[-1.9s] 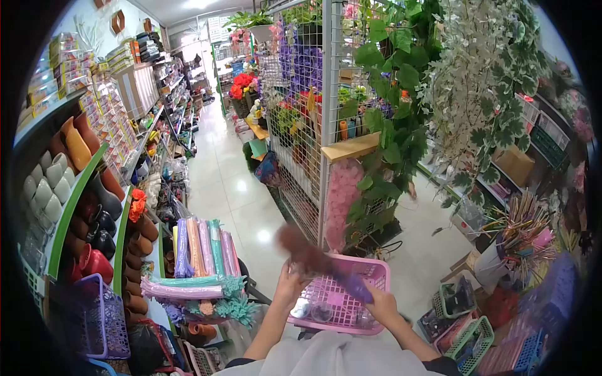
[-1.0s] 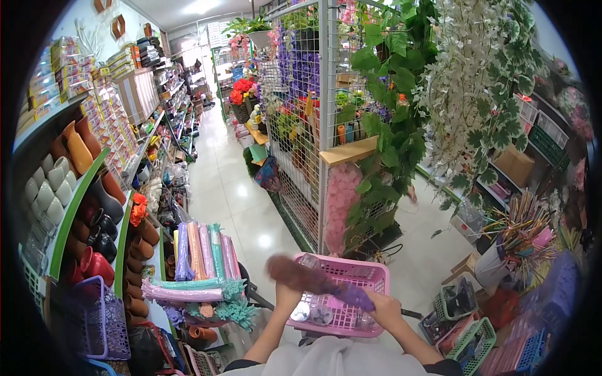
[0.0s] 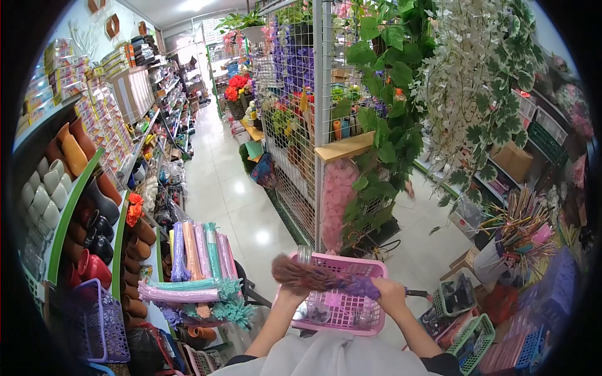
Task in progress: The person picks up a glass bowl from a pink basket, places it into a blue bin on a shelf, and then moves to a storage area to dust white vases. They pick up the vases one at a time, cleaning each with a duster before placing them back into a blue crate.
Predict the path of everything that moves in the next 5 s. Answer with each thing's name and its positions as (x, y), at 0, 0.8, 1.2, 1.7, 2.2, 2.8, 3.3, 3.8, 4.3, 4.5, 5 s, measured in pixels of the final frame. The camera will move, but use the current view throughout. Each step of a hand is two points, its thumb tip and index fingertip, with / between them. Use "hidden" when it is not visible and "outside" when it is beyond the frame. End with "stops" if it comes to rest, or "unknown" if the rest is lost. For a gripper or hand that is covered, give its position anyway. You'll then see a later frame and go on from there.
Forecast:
brown and purple feather duster: (335, 282) (344, 283) (347, 298) (351, 301) stops
small clear glass bowl: (302, 258) (318, 287) (320, 303) (316, 304) (192, 359) hidden hidden hidden hidden hidden hidden
left hand: (295, 267)/(304, 263) (312, 286)/(314, 275) (314, 300)/(311, 292) (309, 302)/(304, 291) (188, 363)/(177, 352) unknown
right hand: (370, 294)/(371, 280) (363, 304)/(366, 289) (359, 313)/(364, 298) (331, 299)/(330, 290) (199, 354)/(192, 343) unknown

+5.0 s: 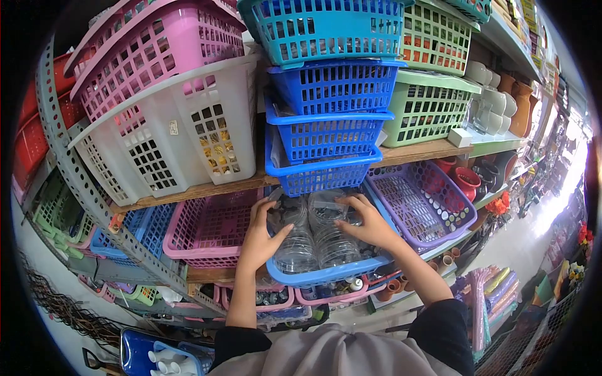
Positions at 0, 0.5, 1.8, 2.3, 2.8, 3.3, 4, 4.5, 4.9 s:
left hand: (290, 226)/(274, 201) (286, 225)/(273, 203) outside outside outside outside outside outside outside
right hand: (339, 223)/(340, 202) (343, 231)/(342, 202) outside outside outside unknown

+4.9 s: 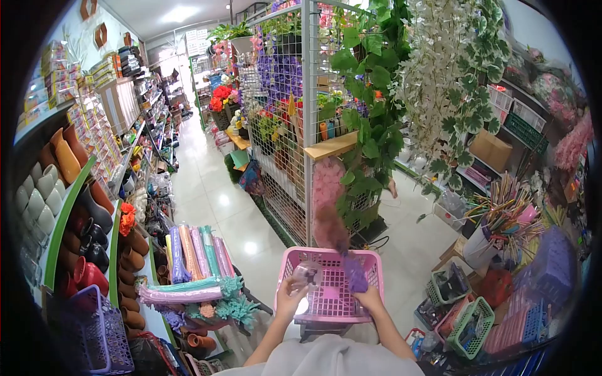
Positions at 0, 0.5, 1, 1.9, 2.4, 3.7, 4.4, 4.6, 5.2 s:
brown and purple feather duster: (346, 256) (353, 237) (362, 251) (334, 298) (323, 285) (324, 281) (336, 276) (337, 284) (337, 285)
small clear glass bowl: (307, 275) (328, 284) (330, 275) (297, 279) hidden (294, 274) (303, 287) (305, 289) (306, 290)
left hand: (307, 288)/(299, 279) (323, 296)/(321, 280) (323, 287)/(319, 278) (302, 283)/(297, 273) (296, 276)/(290, 267) (284, 273)/(288, 265) (298, 289)/(303, 285) (300, 293)/(299, 287) (305, 294)/(292, 282)
right hand: (352, 291)/(356, 290) (340, 278)/(343, 277) (377, 296)/(384, 278) (376, 322)/(370, 307) (359, 318)/(355, 296) (362, 311)/(358, 293) (356, 303)/(360, 288) (355, 307)/(357, 292) (337, 292)/(336, 284)

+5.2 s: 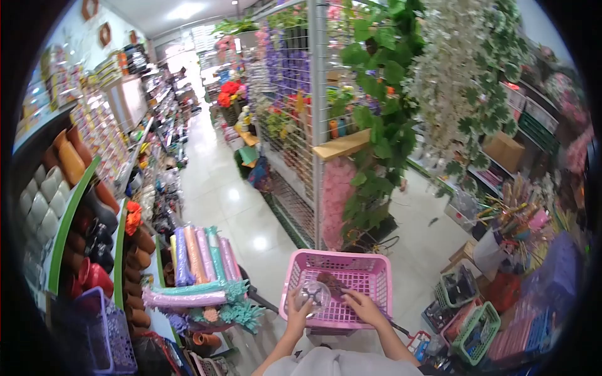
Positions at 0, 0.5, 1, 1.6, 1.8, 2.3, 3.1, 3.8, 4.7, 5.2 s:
small clear glass bowl: (312, 297) (207, 334) outside hidden hidden hidden hidden hidden hidden hidden
left hand: (311, 301)/(298, 289) (202, 341)/(181, 330) unknown
right hand: (344, 300)/(343, 292) (216, 332)/(210, 321) outside unknown

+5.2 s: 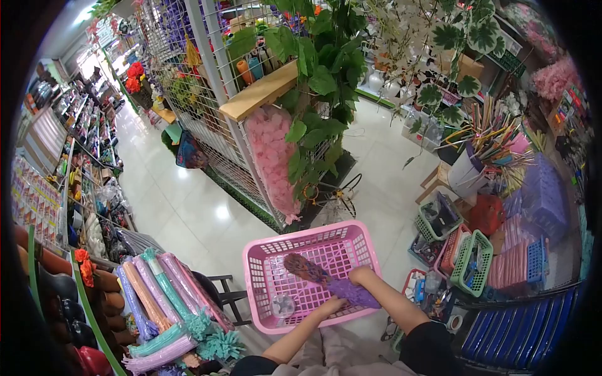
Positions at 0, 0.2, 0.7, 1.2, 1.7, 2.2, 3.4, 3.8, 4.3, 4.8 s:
brown and purple feather duster: (331, 282) (331, 282) (331, 282) (331, 282) (327, 253) (307, 256) (320, 249) (326, 248) (336, 256) (308, 321)
small clear glass bowl: hidden hidden (345, 272) (303, 287) (263, 281) (265, 276) (255, 299) (305, 328) (299, 321) (262, 300)
left hand: (346, 301)/(348, 301) (345, 299)/(347, 299) (325, 295)/(325, 290) (292, 297)/(293, 288) (257, 294)/(256, 285) (262, 287)/(257, 274) (259, 316)/(244, 305) (291, 346)/(297, 340) (288, 333)/(289, 319) (265, 319)/(261, 298)
right hand: (356, 281)/(355, 279) (352, 284)/(344, 281) (348, 271)/(348, 264) (316, 300)/(323, 289) (356, 292)/(358, 281) (349, 284)/(348, 271) (337, 295)/(343, 283) (313, 323)/(314, 304) (323, 318)/(339, 303) (353, 360)/(358, 349)

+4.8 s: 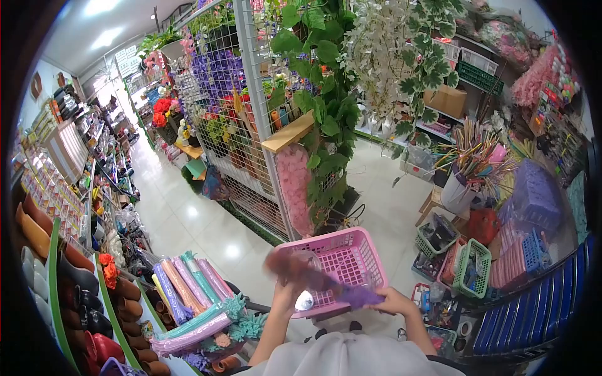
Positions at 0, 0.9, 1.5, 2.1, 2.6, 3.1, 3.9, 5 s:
brown and purple feather duster: (329, 285) (354, 278) (367, 253) (363, 264) (360, 263) (361, 254) (368, 281) hidden
small clear glass bowl: (297, 263) (333, 252) (335, 278) (331, 283) (348, 276) (338, 275) (352, 285) outside
left hand: (300, 276)/(295, 265) (339, 266)/(330, 257) (341, 276)/(329, 276) (341, 279)/(331, 278) (340, 282)/(342, 270) (341, 284)/(338, 275) (357, 287)/(340, 285) unknown
right hand: (366, 308)/(368, 305) (399, 280)/(393, 270) (405, 276)/(397, 266) (400, 274)/(395, 269) (402, 272)/(393, 265) (396, 273)/(385, 262) (375, 279)/(367, 270) outside

